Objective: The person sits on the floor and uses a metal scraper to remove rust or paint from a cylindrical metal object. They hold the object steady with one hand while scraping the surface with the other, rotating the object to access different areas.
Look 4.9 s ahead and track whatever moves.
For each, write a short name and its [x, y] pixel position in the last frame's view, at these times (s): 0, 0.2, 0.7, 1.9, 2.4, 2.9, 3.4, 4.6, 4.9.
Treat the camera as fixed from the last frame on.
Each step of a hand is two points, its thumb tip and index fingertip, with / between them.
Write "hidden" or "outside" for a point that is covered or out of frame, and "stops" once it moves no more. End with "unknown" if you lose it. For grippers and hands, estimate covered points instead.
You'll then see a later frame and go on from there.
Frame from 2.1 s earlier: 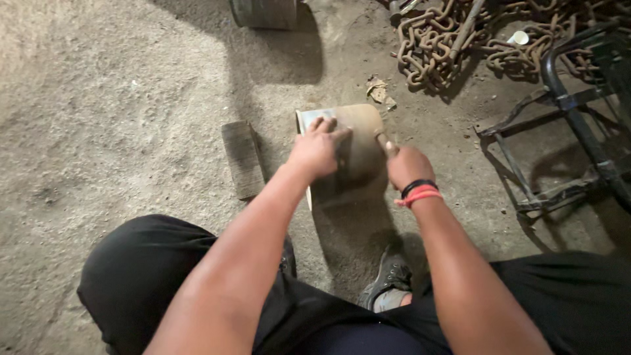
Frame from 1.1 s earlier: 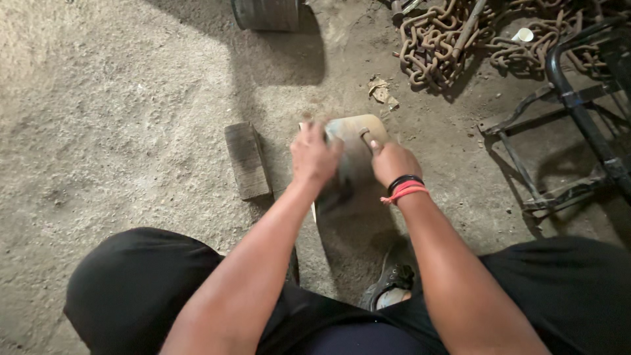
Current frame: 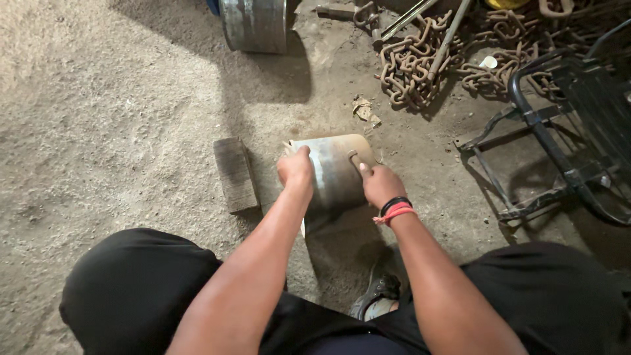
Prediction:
rusty metal cylinder: [333, 177] [333, 165] [316, 153] [316, 148] [314, 164] [317, 165] [317, 166] [317, 168] [322, 170]
metal scraper rod: [357, 163] [354, 159] [355, 156] [341, 170] [330, 172] [327, 165] [326, 151] [334, 151] [340, 172]
folded sandpaper piece: [289, 149] [286, 144] [279, 156] [300, 120] [305, 132] [306, 132] [307, 134] [306, 141] [309, 146]
left hand: [306, 148]/[299, 160] [302, 143]/[299, 153] [292, 149]/[288, 158] [297, 133]/[292, 122] [296, 142]/[296, 130] [299, 142]/[299, 128] [299, 143]/[297, 131] [300, 147]/[299, 133] [297, 158]/[297, 134]
right hand: [362, 164]/[368, 182] [360, 163]/[366, 184] [357, 161]/[368, 167] [345, 182]/[358, 157] [333, 190]/[333, 162] [330, 179]/[331, 156] [328, 166]/[327, 143] [336, 165]/[334, 142] [342, 188]/[349, 164]

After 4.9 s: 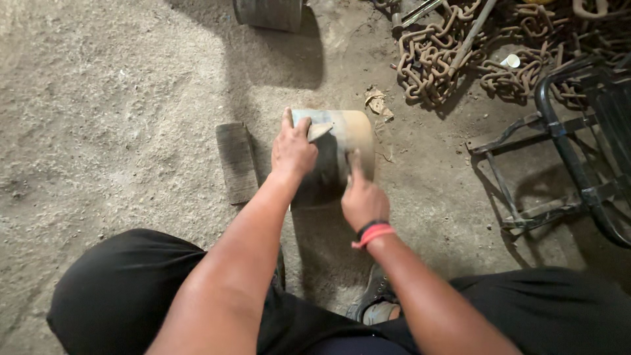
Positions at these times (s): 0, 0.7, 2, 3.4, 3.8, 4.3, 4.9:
metal scraper rod: [351, 162] [354, 140] [359, 130] [342, 141] [345, 122] [347, 132] [352, 136]
folded sandpaper piece: [319, 130] [273, 119] [294, 127] [290, 133] stops
left hand: [306, 143]/[308, 116] [279, 122]/[280, 140] [304, 128]/[296, 139] stops
right hand: [352, 180]/[360, 154] [351, 158]/[360, 133] [360, 133]/[360, 117] [342, 149]/[343, 136] [343, 124]/[342, 114] [348, 140]/[347, 123] [350, 145]/[351, 126]

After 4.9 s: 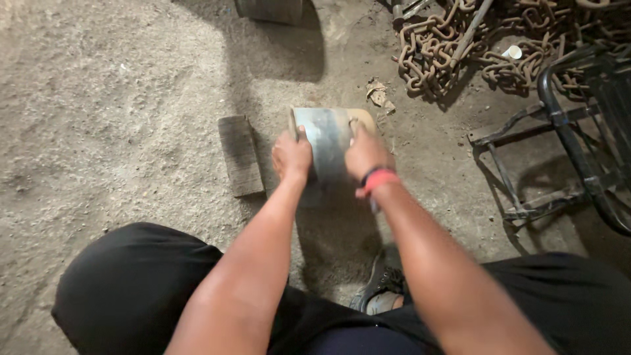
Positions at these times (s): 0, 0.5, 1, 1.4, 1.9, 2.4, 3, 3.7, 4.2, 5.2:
rusty metal cylinder: [333, 156] [334, 153] [337, 154] [336, 155] [340, 167] [348, 164] [344, 153] [344, 160] stops
metal scraper rod: [354, 131] [358, 139] [361, 167] [359, 167] [361, 159] [370, 156] [364, 154] [353, 134] [355, 128] [356, 156]
folded sandpaper piece: [293, 127] [294, 124] [294, 118] [283, 119] [286, 125] [303, 118] [291, 114] [300, 131] [304, 139] [305, 144]
left hand: [302, 126]/[295, 138] [303, 125]/[297, 138] [305, 120]/[298, 133] [300, 124]/[301, 134] [303, 121]/[311, 130] [327, 130]/[324, 133] [314, 118]/[313, 128] [312, 133]/[302, 137] [314, 137]/[305, 143] [315, 141]/[306, 148]
right hand: [352, 139]/[353, 121] [359, 154]/[359, 131] [359, 185]/[365, 159] [361, 182]/[364, 158] [364, 175]/[369, 152] [369, 169]/[377, 148] [361, 173]/[372, 141] [356, 146]/[353, 127] [355, 137]/[357, 117] [360, 169]/[356, 143]

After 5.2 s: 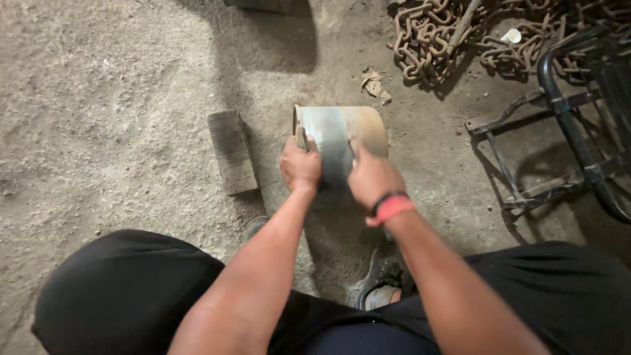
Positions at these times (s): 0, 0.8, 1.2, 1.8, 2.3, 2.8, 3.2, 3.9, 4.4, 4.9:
metal scraper rod: [353, 150] [349, 120] [353, 139] [350, 126] [358, 146] [356, 158] [356, 134] [357, 147] [358, 149] [354, 159]
right hand: [357, 164]/[352, 136] [351, 127]/[347, 112] [359, 154]/[354, 133] [359, 142]/[350, 120] [358, 154]/[359, 143] [358, 170]/[359, 155] [358, 146]/[358, 132] [363, 165]/[362, 147] [362, 167]/[363, 151] [357, 167]/[358, 154]

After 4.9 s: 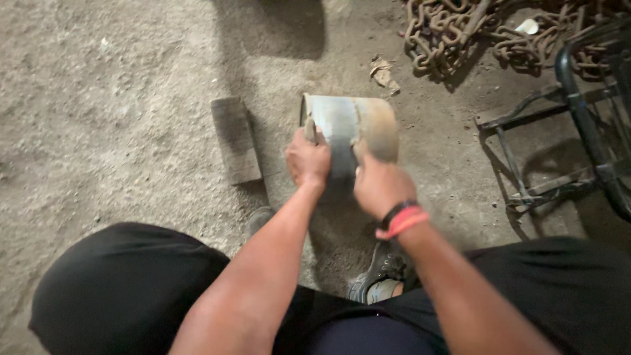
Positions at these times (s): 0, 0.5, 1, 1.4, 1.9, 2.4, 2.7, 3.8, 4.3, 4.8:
metal scraper rod: [357, 152] [364, 128] [362, 119] [359, 104] [361, 107] [363, 115] [366, 138] [368, 136] [367, 128] [365, 121]
right hand: [359, 160]/[361, 147] [365, 139]/[362, 121] [366, 131]/[364, 114] [365, 110]/[357, 98] [364, 116]/[361, 105] [367, 122]/[368, 110] [368, 151]/[371, 137] [367, 149]/[369, 126] [370, 142]/[372, 133] [368, 132]/[370, 116]

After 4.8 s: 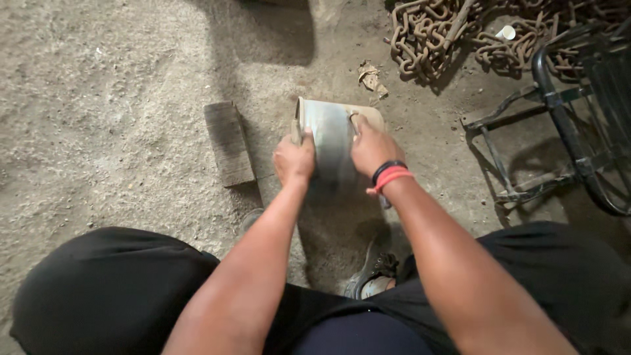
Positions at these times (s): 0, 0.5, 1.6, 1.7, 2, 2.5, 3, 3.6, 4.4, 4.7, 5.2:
rusty metal cylinder: [339, 152] [337, 164] [330, 145] [328, 147] [330, 147] [326, 139] stops
metal scraper rod: [354, 125] [356, 152] [355, 136] [359, 134] [363, 121] [345, 142] [343, 134] [341, 132] [340, 121] [342, 141] [343, 150]
folded sandpaper piece: [296, 132] hidden [282, 123] [280, 125] [283, 124] [283, 110] [289, 112] [292, 112] stops
left hand: [309, 130]/[299, 138] [315, 127]/[311, 133] [304, 128]/[301, 129] [303, 127]/[301, 124] [307, 128]/[304, 123] [298, 110]/[285, 117] [302, 112]/[291, 119] stops
right hand: [356, 136]/[358, 121] [358, 170]/[363, 146] [341, 153]/[375, 121] [340, 150]/[379, 117] [341, 135]/[383, 106] [338, 161]/[355, 126] [341, 145]/[349, 118] [338, 142]/[346, 115] [339, 138]/[342, 109] [340, 156]/[344, 126] [343, 168]/[345, 137]

